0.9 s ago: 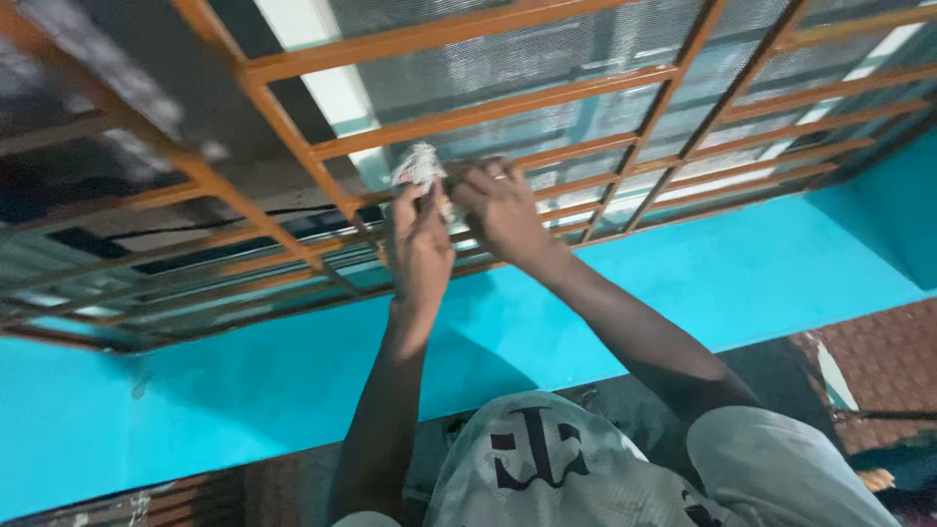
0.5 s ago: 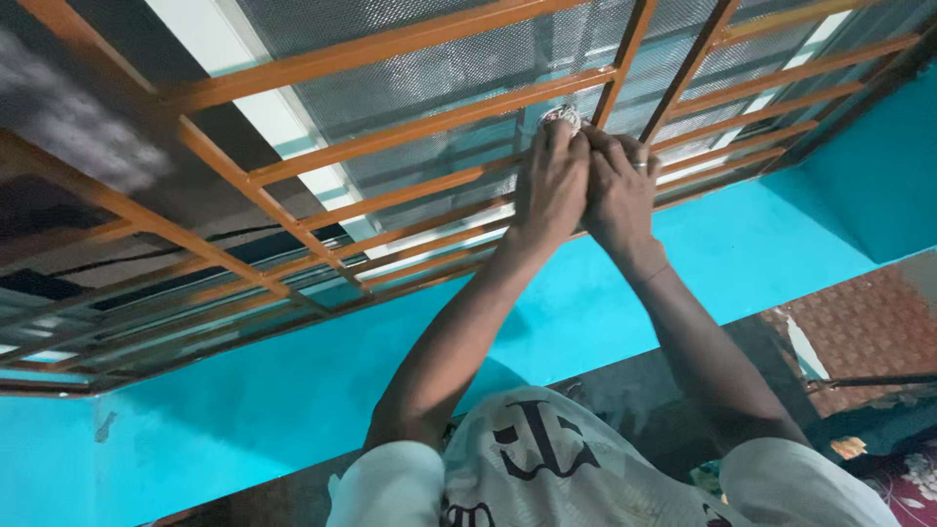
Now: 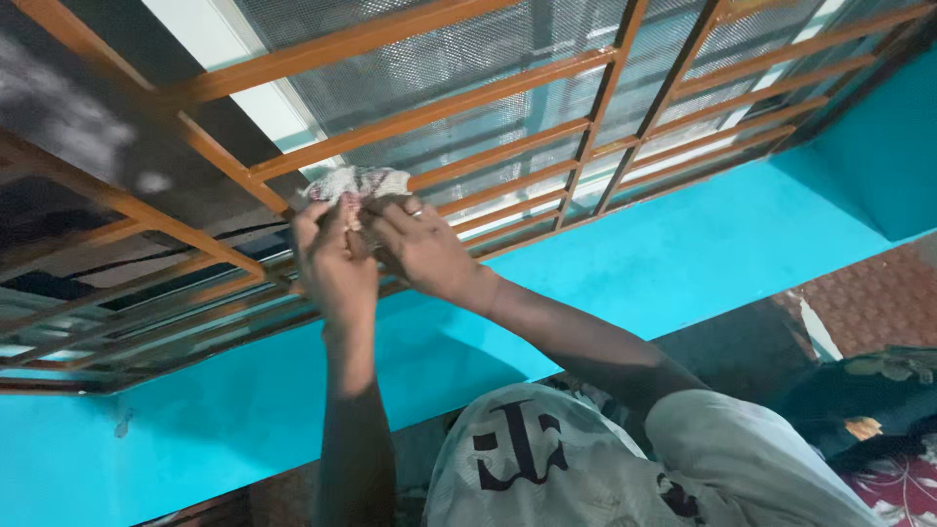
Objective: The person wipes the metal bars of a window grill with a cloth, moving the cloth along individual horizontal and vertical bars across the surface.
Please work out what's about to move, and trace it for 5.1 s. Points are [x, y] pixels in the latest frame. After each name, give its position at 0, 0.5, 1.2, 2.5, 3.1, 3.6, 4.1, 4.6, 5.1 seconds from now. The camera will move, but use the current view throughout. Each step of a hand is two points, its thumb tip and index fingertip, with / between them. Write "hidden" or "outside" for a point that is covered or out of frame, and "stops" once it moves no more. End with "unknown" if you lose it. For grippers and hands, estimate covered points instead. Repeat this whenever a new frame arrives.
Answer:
crumpled white cloth: [353, 187] [571, 118] [611, 137] [431, 225] [578, 181] [374, 267] [567, 212] [498, 235] [399, 283]
left hand: [359, 227]/[354, 195] [561, 159]/[576, 118] [606, 186]/[621, 167] [442, 258]/[447, 239] [536, 235]/[549, 202] [370, 297]/[368, 288] [555, 225]/[566, 204] [486, 257]/[490, 241] [400, 309]/[400, 303]
right hand: [394, 250]/[379, 222] [584, 159]/[587, 143] [620, 180]/[625, 161] [466, 259]/[453, 241] [556, 220]/[564, 184] [393, 301]/[373, 290] [580, 226]/[577, 216] [513, 263]/[504, 249] [422, 302]/[409, 293]

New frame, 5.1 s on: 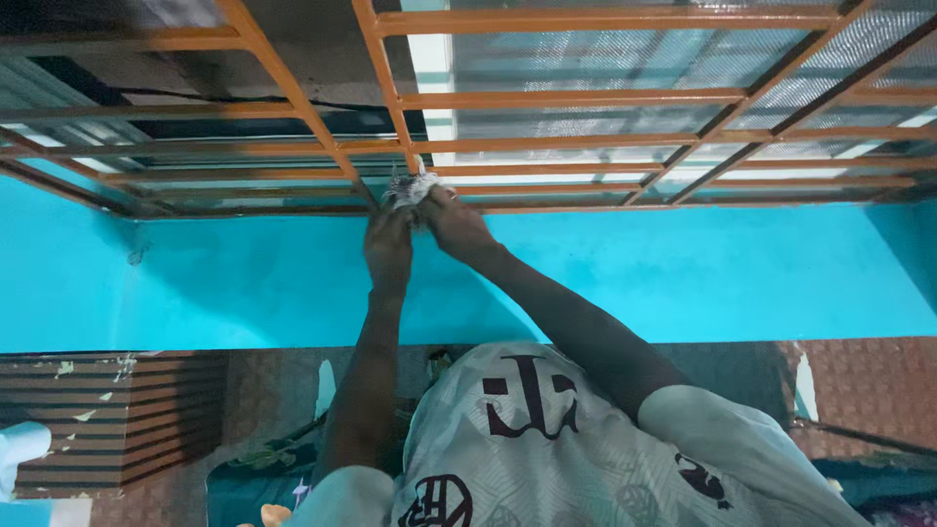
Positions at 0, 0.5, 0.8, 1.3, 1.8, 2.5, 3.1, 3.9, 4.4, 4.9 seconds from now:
crumpled white cloth: [411, 192] [598, 158] [650, 181] [594, 193] [449, 197] [673, 126] [682, 117] outside hidden hidden
left hand: [407, 219]/[408, 212] [582, 183]/[593, 165] [640, 200]/[656, 181] [580, 214]/[589, 203] [437, 222]/[443, 209] [655, 173]/[680, 151] [654, 170]/[689, 138] [828, 11]/outside unknown
right hand: [430, 216]/[419, 204] [603, 189]/[601, 168] [649, 202]/[659, 188] [592, 218]/[592, 198] [465, 214]/[454, 192] [678, 164]/[689, 149] [675, 151]/[687, 137] [834, 82]/outside unknown

